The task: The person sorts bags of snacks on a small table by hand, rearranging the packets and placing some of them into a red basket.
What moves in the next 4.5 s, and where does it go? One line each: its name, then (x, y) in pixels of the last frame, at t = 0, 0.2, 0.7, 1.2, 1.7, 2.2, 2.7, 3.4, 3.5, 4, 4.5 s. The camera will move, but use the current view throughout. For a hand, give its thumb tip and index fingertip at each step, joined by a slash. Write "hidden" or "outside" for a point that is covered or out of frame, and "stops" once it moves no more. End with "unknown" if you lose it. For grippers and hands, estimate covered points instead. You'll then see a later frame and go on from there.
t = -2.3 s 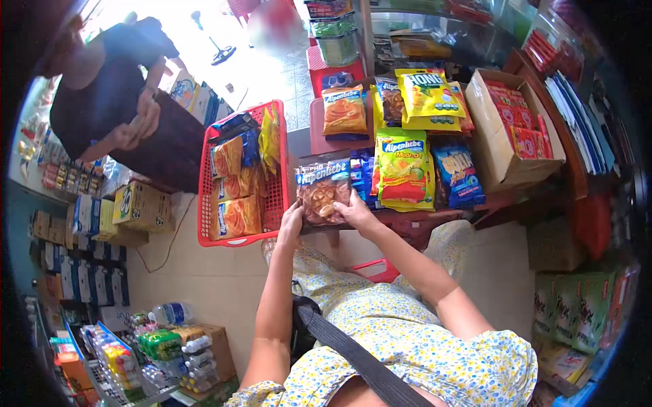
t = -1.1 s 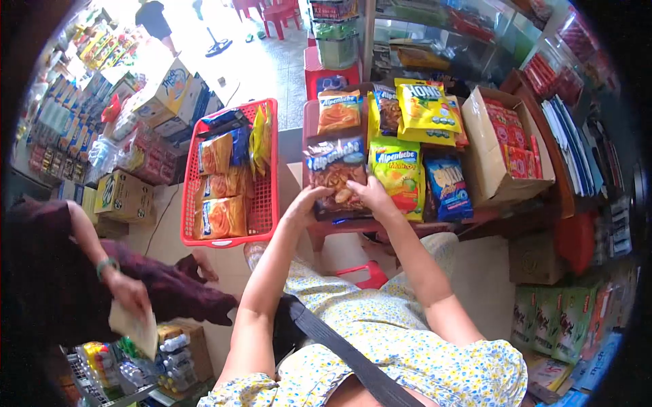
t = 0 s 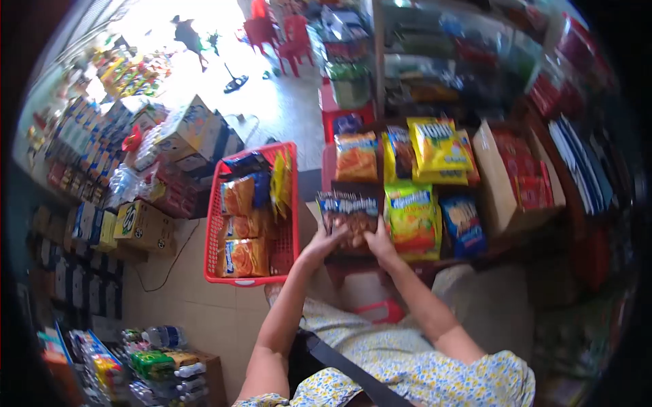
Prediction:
dark brown Alpenliebe candy bag: (349, 221) (350, 223) (375, 224) (375, 224) (375, 224) (375, 224) (334, 220) (342, 223) (343, 224) hidden hidden
dark brown Alpenliebe candy bag: hidden hidden hidden (377, 223) (377, 223) (377, 223) (377, 223) (375, 222) (386, 213) (356, 223) (348, 225)
left hand: (347, 227)/(337, 214) (335, 226)/(329, 221) (340, 230)/(332, 200) (403, 220)/(388, 207) (400, 221)/(387, 211) (402, 226)/(385, 206) (327, 219)/(302, 204) (333, 227)/(316, 206) (333, 229)/(315, 208) (313, 217)/(328, 220) (335, 235)/(339, 227)
right hand: (362, 230)/(376, 215) (355, 231)/(374, 210) (425, 223)/(444, 211) (417, 239)/(439, 224) (406, 222)/(433, 210) (416, 231)/(427, 217) (415, 232)/(441, 210) (383, 222)/(372, 202) (398, 220)/(388, 194) (373, 234)/(374, 201) (354, 222)/(367, 203)

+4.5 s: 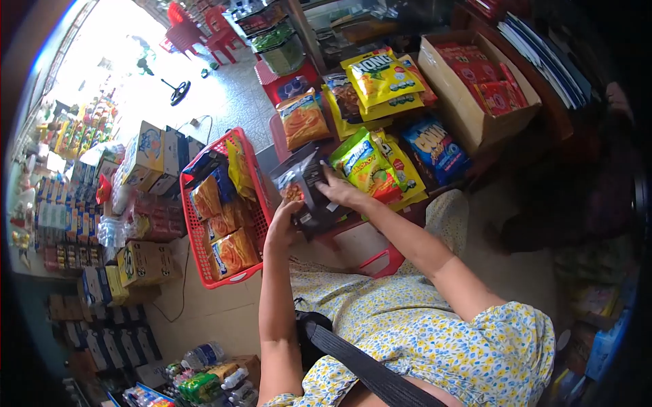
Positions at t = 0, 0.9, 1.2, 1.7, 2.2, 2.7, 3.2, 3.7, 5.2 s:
yellow HONG candy bags: (383, 81) (383, 81) (383, 81) (383, 81) (383, 81) (382, 79) (370, 101) (390, 164) (434, 141)
left hand: (299, 202)/(303, 193) (301, 180)/(286, 182) (296, 177)/(282, 179) (300, 177)/(283, 177) (296, 181)/(280, 181) (294, 187)/(272, 179) (324, 174)/(312, 157) (381, 177)/(382, 171) (354, 198)/(356, 181)
right hand: (314, 183)/(323, 159) (385, 169)/(388, 142) (395, 160)/(400, 141) (422, 161)/(425, 140) (428, 161)/(427, 133) (392, 103)/(373, 82) (399, 105)/(391, 84) (420, 174)/(423, 148) (435, 185)/(422, 169)

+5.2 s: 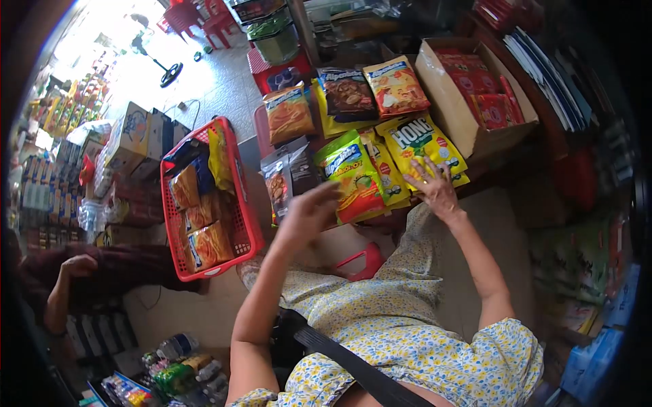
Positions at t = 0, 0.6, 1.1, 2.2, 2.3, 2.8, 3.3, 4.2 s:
dark brown Alpenliebe candy bag: (290, 179) (295, 186) (334, 165) (364, 169) stops
left hand: (333, 203)/(337, 185) (285, 206)/(268, 198) (324, 191)/(304, 166) (356, 193)/(343, 170) (362, 198)/(351, 175) (300, 192)/(288, 176) (278, 204)/(265, 192) (268, 207)/(270, 201)
right hand: (420, 193)/(407, 176) (330, 195)/(332, 169) (356, 177)/(361, 157) (354, 158)/(358, 131) (354, 160)/(357, 134) (353, 159)/(350, 142) (302, 203)/(313, 170) (298, 196)/(303, 180)

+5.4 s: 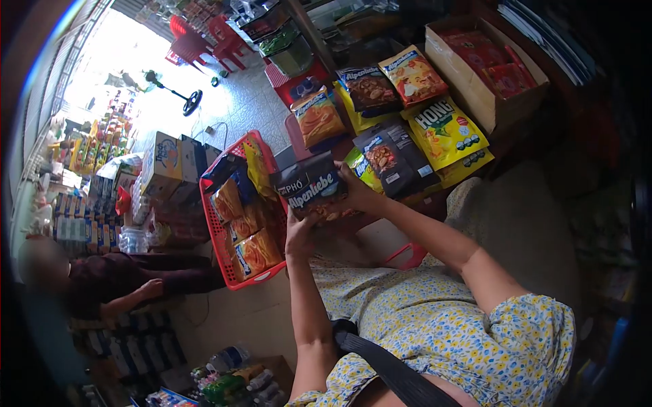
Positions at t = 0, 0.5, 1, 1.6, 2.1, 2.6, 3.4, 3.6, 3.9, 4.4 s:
dark brown Alpenliebe candy bag: (316, 193) (319, 189) (331, 188) (336, 191) (336, 191) (336, 191) (336, 191) (336, 191) (336, 189) (347, 183)
dark brown Alpenliebe candy bag: (395, 157) (395, 157) (395, 157) (385, 160) (384, 157) (309, 114) (316, 114) stops
left hand: (317, 215)/(306, 193) (325, 213)/(323, 203) (329, 200)/(333, 202) (344, 185)/(333, 170) (385, 169)/(382, 164) (304, 124)/(302, 120) (303, 150)/(294, 144) (310, 194)/(300, 187) (332, 221)/(320, 210) (339, 217)/(340, 202)
right hand: (328, 207)/(330, 165) (329, 210)/(332, 164) (338, 197)/(356, 167) (395, 162)/(395, 136) (410, 169)/(407, 148) (393, 168)/(386, 156) (403, 197)/(395, 187) (388, 222)/(374, 204) (374, 235)/(364, 207) (373, 196)/(369, 188)

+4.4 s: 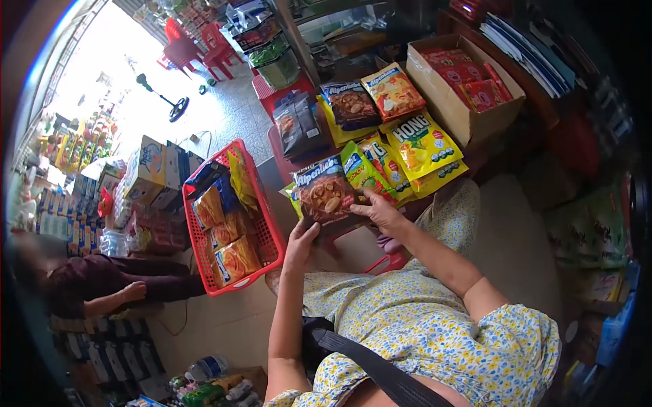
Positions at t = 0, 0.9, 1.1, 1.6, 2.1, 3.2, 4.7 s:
dark brown Alpenliebe candy bag: (326, 191) (363, 173) (361, 170) (381, 159) stops
green Alpenliebe mango candy bag: (291, 196) (291, 196) (291, 196) (291, 196) (323, 186) (329, 197) (329, 197)
orange Alpenliebe caramel candy bag: (236, 259) (236, 259) (236, 259) (236, 259) (236, 259) (236, 259) (206, 261)
left hand: (317, 223)/(318, 210) (358, 203)/(348, 179) (364, 204)/(353, 181) (295, 204)/(282, 194) (326, 206)/(316, 198) (262, 221)/(256, 213) (215, 269)/(202, 258)
right hand: (350, 203)/(347, 197) (394, 173)/(395, 157) (385, 165)/(386, 139) (371, 161)/(365, 142) (336, 202)/(326, 191) (499, 295)/(509, 286) (339, 242)/(328, 242)

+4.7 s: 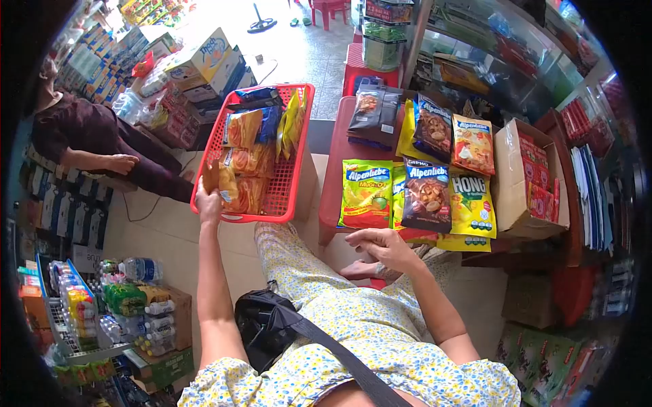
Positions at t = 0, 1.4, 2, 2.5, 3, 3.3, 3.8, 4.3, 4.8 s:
orange Alpenliebe caramel candy bag: (212, 178) (375, 190) (372, 190) (372, 190) (372, 190) (372, 190) (372, 190) (372, 190) (373, 184)
orange Alpenliebe caramel candy bag: (242, 194) (242, 194) (242, 194) (240, 192) (253, 169) (371, 167) (384, 184) (381, 190) (376, 194)
left hand: (216, 190)/(209, 172) (363, 192)/(354, 179) (271, 176)/(264, 168) (261, 205)/(242, 183) (236, 180)/(240, 155) (345, 195)/(356, 174) (362, 219)/(377, 195) (369, 172)/(362, 155) (358, 200)/(344, 180)
right hand: (361, 244)/(351, 238) (385, 190)/(388, 170) (356, 203)/(359, 183) (358, 206)/(360, 185) (369, 198)/(373, 179) (395, 189)/(397, 176) (379, 189)/(388, 163) (369, 199)/(379, 175) (388, 205)/(409, 178)

